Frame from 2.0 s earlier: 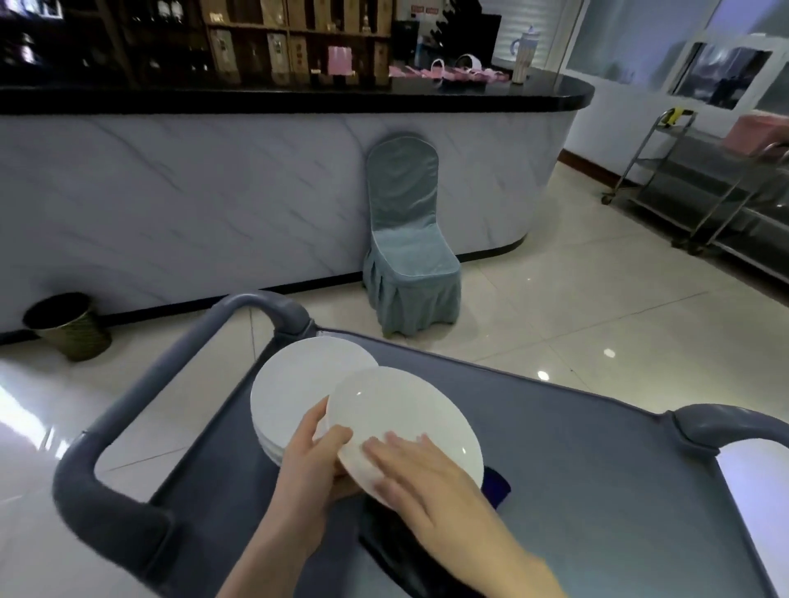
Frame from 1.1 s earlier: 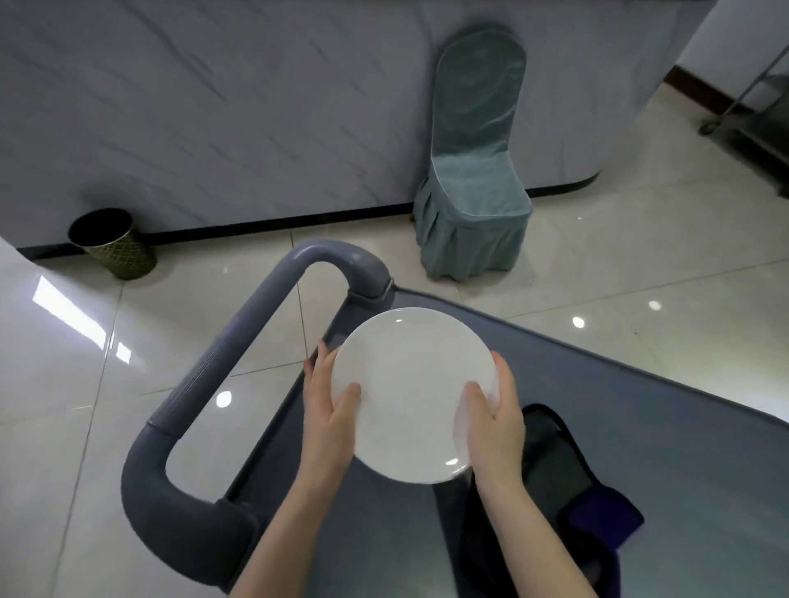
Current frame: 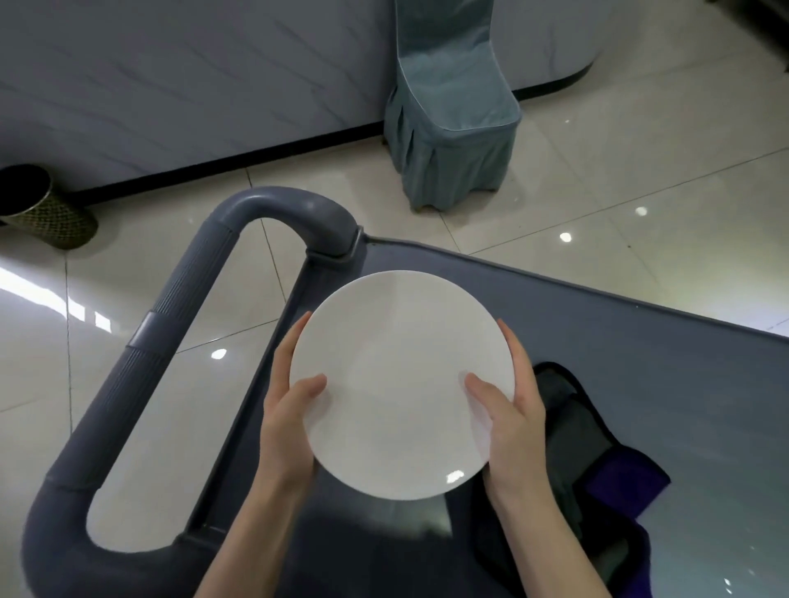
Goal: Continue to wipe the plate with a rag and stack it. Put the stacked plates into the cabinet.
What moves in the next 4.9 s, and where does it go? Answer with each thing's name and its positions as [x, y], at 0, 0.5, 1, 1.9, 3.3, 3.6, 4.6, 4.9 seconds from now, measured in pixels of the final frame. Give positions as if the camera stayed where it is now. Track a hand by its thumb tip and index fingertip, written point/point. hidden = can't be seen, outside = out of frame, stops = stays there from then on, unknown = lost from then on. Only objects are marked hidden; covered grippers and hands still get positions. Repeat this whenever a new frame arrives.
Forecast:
stack of white plates: [402, 385] [492, 425] hidden hidden hidden hidden hidden hidden
left hand: [324, 384]/[315, 318] [387, 404]/[382, 311] unknown
right hand: [467, 378]/[489, 323] [585, 446]/[630, 365] unknown

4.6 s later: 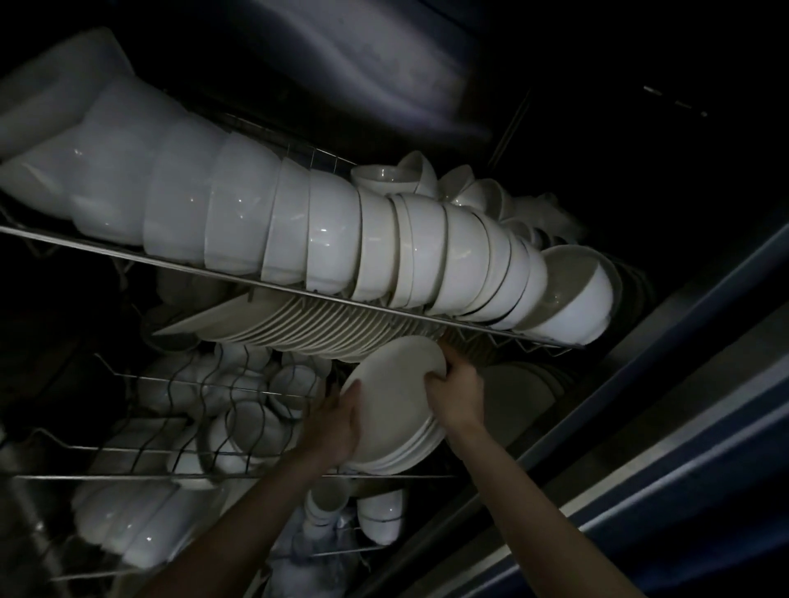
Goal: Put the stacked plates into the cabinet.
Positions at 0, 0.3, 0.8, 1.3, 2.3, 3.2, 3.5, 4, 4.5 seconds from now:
stack of white plates: [393, 404] [382, 409] [381, 411] [374, 411] [386, 415] stops
left hand: [353, 404]/[352, 374] [338, 404]/[337, 377] [337, 405]/[335, 375] [328, 406]/[327, 383] unknown
right hand: [432, 376]/[432, 339] [413, 380]/[422, 345] [419, 377]/[434, 347] [422, 392]/[446, 359] outside unknown

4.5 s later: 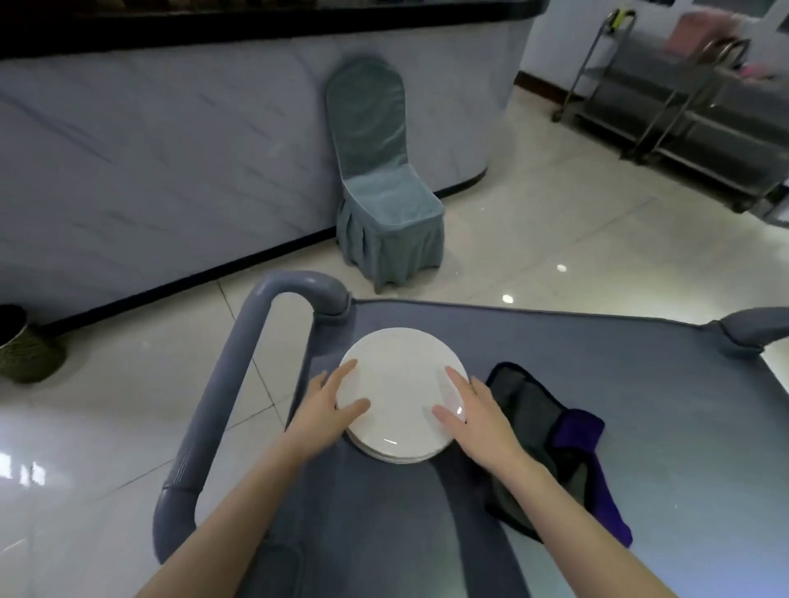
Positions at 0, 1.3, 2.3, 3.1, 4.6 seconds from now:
stack of white plates: [401, 393] outside hidden hidden hidden
left hand: [366, 400]/[353, 359] outside/[668, 592] unknown
right hand: [435, 406]/[447, 366] outside unknown

